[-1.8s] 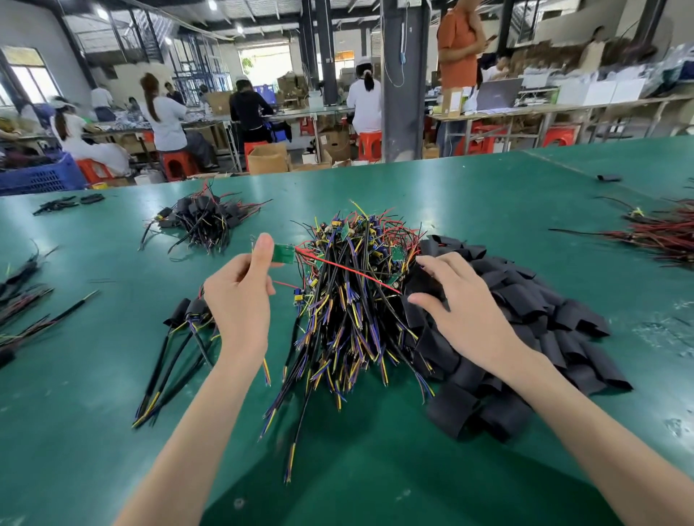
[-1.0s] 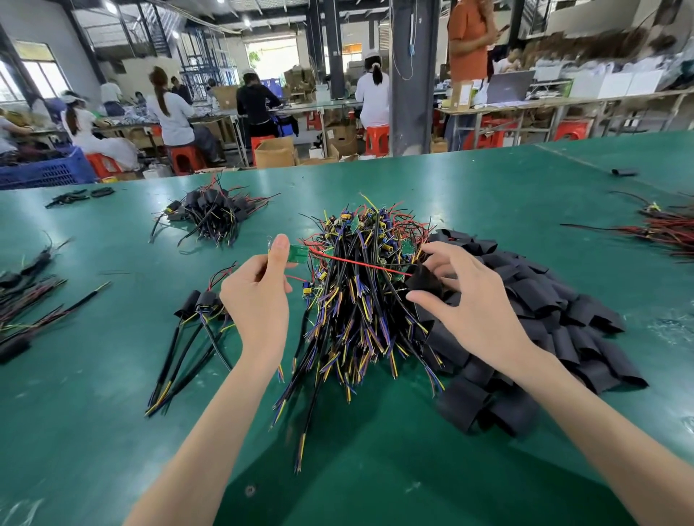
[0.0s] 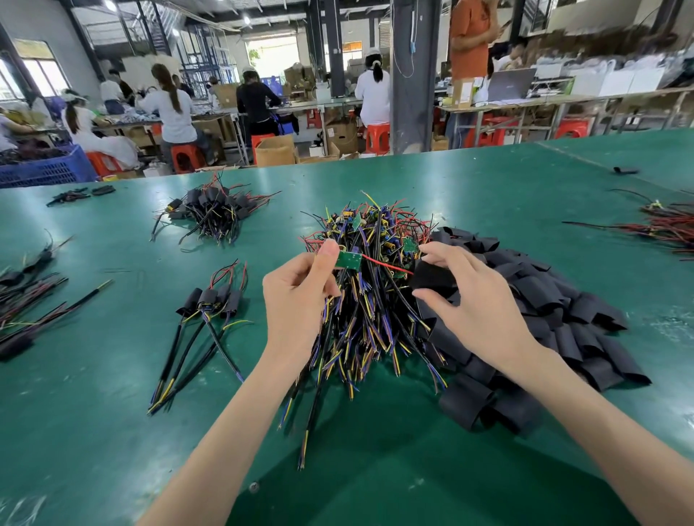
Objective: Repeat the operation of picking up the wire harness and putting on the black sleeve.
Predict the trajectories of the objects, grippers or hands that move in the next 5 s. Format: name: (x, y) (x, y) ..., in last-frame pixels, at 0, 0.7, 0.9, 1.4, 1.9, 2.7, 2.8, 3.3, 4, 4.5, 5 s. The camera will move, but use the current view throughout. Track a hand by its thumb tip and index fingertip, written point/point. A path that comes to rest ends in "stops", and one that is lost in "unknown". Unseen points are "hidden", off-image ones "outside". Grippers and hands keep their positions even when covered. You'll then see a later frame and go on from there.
wire harness with circuit board: (347, 260) (383, 278) (385, 282) (386, 290) (387, 294) (200, 231) (208, 273) hidden hidden hidden hidden
black sleeve: (434, 278) (416, 284) (414, 288) (413, 292) (409, 298) (211, 227) (214, 272) hidden hidden hidden hidden
wire harness with circuit board: hidden hidden hidden hidden hidden hidden hidden hidden hidden (383, 184) (362, 157)
left hand: (327, 240)/(333, 287) (369, 286)/(383, 267) (371, 289)/(382, 266) (386, 299)/(386, 272) (383, 301)/(378, 285) (203, 241)/(204, 251) (206, 279)/(214, 287) (239, 265)/(229, 256) (375, 204)/(371, 210) (368, 172)/(365, 179) (349, 159)/(346, 163)
right hand: (417, 293)/(419, 249) (400, 301)/(405, 255) (399, 306)/(405, 261) (400, 310)/(398, 272) (399, 309)/(394, 281) (501, 293)/(473, 251) (495, 295)/(467, 264) (489, 289)/(478, 266) (482, 284)/(479, 283) (484, 287)/(472, 278) (479, 283)/(477, 255)

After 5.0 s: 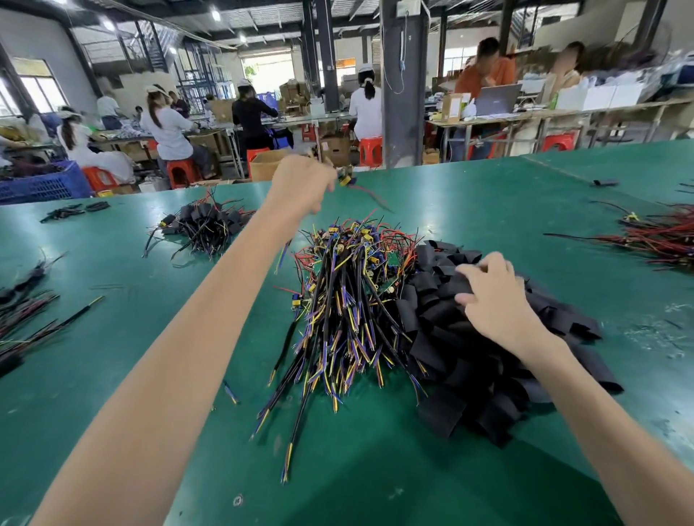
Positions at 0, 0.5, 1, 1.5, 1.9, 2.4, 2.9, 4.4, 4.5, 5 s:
wire harness with circuit board: (344, 177) (301, 246) (306, 263) (308, 274) (307, 273) (301, 269) (301, 274) (357, 309) (357, 311) (324, 284)
black sleeve: (464, 278) (442, 268) (428, 275) (430, 275) (431, 275) (430, 280) (421, 281) (380, 311) (379, 312) (341, 282)
left hand: (332, 179)/(328, 183) (287, 240)/(292, 255) (289, 262)/(286, 286) (295, 269)/(298, 283) (292, 268)/(300, 273) (285, 269)/(289, 269) (286, 273)/(292, 275) (354, 302)/(352, 304) (357, 305)/(353, 311) (317, 286)/(317, 278)
right hand: (460, 295)/(458, 268) (431, 283)/(441, 256) (424, 290)/(428, 264) (427, 292)/(424, 263) (429, 290)/(426, 262) (429, 296)/(420, 266) (423, 296)/(406, 268) (376, 321)/(375, 293) (375, 322)/(374, 295) (392, 290)/(396, 262)

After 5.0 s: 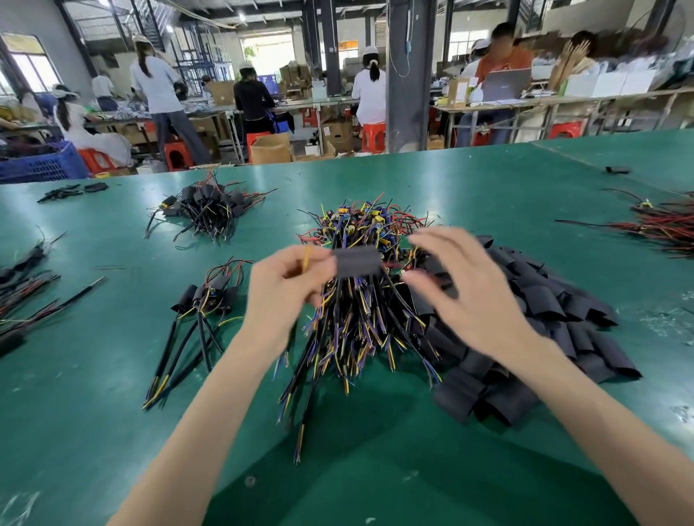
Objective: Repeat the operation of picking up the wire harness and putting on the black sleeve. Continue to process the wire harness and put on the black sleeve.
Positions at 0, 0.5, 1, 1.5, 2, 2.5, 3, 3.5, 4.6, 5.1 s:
wire harness with circuit board: (338, 262) (215, 286) (236, 280) (230, 290) (223, 301) stops
black sleeve: (357, 261) (225, 284) (227, 287) (228, 289) stops
wire harness with circuit board: hidden hidden hidden hidden hidden hidden (398, 125) (324, 82) (319, 272) (331, 273)
black sleeve: hidden hidden (488, 282) (469, 282) (463, 277) (456, 278) (456, 275) (456, 262) (441, 268) (441, 271)
left hand: (329, 266)/(330, 258) (197, 298)/(197, 278) (248, 300)/(256, 291) (232, 315)/(242, 290) (316, 221)/(323, 212) (365, 204)/(367, 208) (388, 127)/(399, 119) (310, 77)/(335, 66) (312, 275)/(331, 264) (317, 278)/(335, 265)
right hand: (407, 271)/(412, 242) (489, 304)/(488, 286) (474, 291)/(479, 269) (453, 288)/(458, 270) (448, 283)/(452, 258) (442, 285)/(445, 258) (444, 283)/(448, 257) (439, 269)/(454, 235) (429, 283)/(430, 253) (428, 288)/(423, 255)

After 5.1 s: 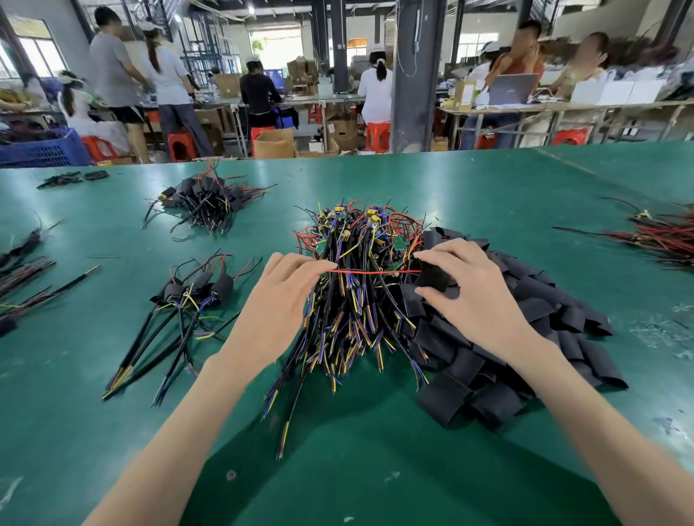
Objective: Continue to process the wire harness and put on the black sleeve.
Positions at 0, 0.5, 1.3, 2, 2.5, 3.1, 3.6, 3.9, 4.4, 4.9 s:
wire harness with circuit board: (323, 271) (346, 287) (352, 290) (355, 301) (355, 303) (353, 303) (192, 255) (194, 275) (213, 291) (213, 291)
black sleeve: (434, 274) (422, 280) (387, 298) (385, 300) (380, 304) (378, 302) (197, 243) (199, 269) (217, 280) (217, 280)
left hand: (309, 276)/(328, 264) (337, 284)/(354, 275) (351, 296)/(351, 273) (361, 311)/(366, 274) (357, 305)/(361, 272) (355, 303)/(363, 275) (188, 283)/(205, 266) (200, 295)/(205, 278) (341, 194)/(343, 195) (351, 171)/(355, 173)
right hand: (421, 291)/(416, 257) (413, 298)/(412, 263) (384, 312)/(375, 279) (379, 317)/(375, 284) (375, 318)/(372, 288) (371, 315)/(373, 281) (477, 274)/(466, 260) (500, 269)/(488, 247) (459, 277)/(455, 259) (455, 276)/(453, 259)

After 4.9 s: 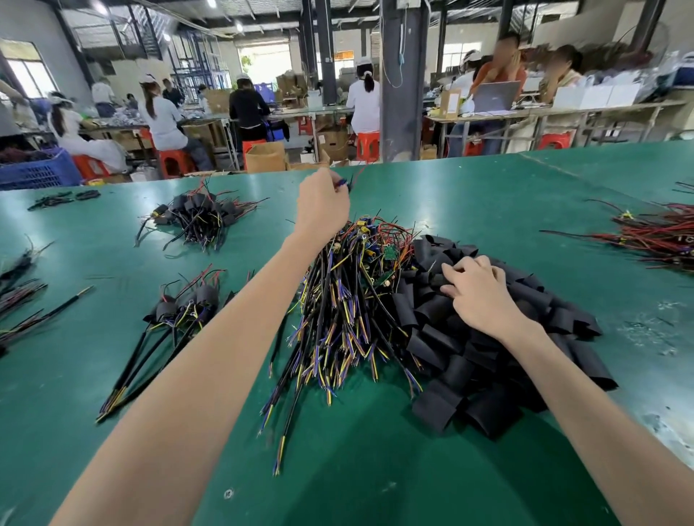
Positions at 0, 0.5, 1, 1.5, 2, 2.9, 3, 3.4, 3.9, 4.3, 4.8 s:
wire harness with circuit board: (342, 183) (303, 237) (293, 280) (303, 288) (312, 294) (350, 305) (351, 304) (353, 315) (351, 316) (352, 321) (328, 291)
black sleeve: hidden (429, 272) (418, 286) (419, 285) (413, 284) (380, 312) (380, 311) (377, 318) (375, 316) (373, 322) (348, 290)
left hand: (339, 185)/(342, 186) (305, 240)/(309, 229) (296, 285)/(306, 270) (305, 293)/(316, 279) (313, 297)/(325, 286) (340, 311)/(344, 293) (340, 310)/(344, 292) (348, 320)/(347, 290) (346, 321)/(346, 276) (352, 331)/(347, 283) (326, 300)/(320, 278)
right hand: (445, 283)/(442, 266) (418, 279)/(419, 254) (407, 297)/(406, 268) (406, 296)/(408, 267) (405, 298)/(400, 268) (376, 326)/(369, 295) (374, 325)/(369, 293) (372, 333)/(366, 301) (369, 330)/(363, 300) (372, 334)/(359, 306) (367, 314)/(362, 275)

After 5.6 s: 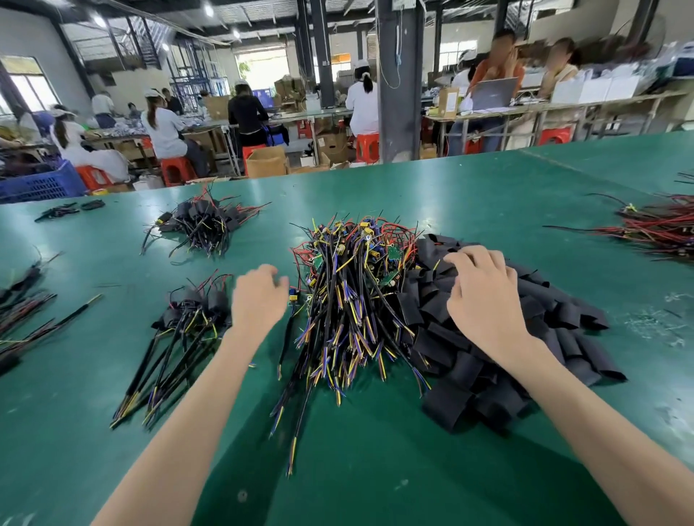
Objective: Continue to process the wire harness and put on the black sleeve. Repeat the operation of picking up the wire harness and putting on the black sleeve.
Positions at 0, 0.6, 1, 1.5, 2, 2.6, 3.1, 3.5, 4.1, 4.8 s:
wire harness with circuit board: (294, 296) (263, 228) (333, 250) (332, 282) (342, 294) (354, 308) (359, 311) (361, 303) (362, 309) (360, 309)
black sleeve: hidden (414, 304) (421, 279) (421, 275) (418, 273) (385, 309) (390, 302) (392, 299) (388, 308) (384, 308)
left hand: (281, 277)/(271, 274) (255, 229)/(263, 212) (319, 260)/(328, 247) (330, 280)/(343, 285) (341, 295)/(349, 295) (345, 320)/(363, 268) (362, 328)/(354, 300) (362, 313)/(362, 291) (359, 317)/(367, 293) (358, 310)/(354, 281)
right hand: (461, 288)/(450, 261) (395, 306)/(412, 301) (411, 287)/(418, 263) (419, 286)/(411, 261) (415, 285)/(407, 255) (382, 322)/(366, 266) (386, 311)/(378, 279) (389, 311)/(380, 280) (385, 315)/(376, 289) (381, 324)/(376, 292)

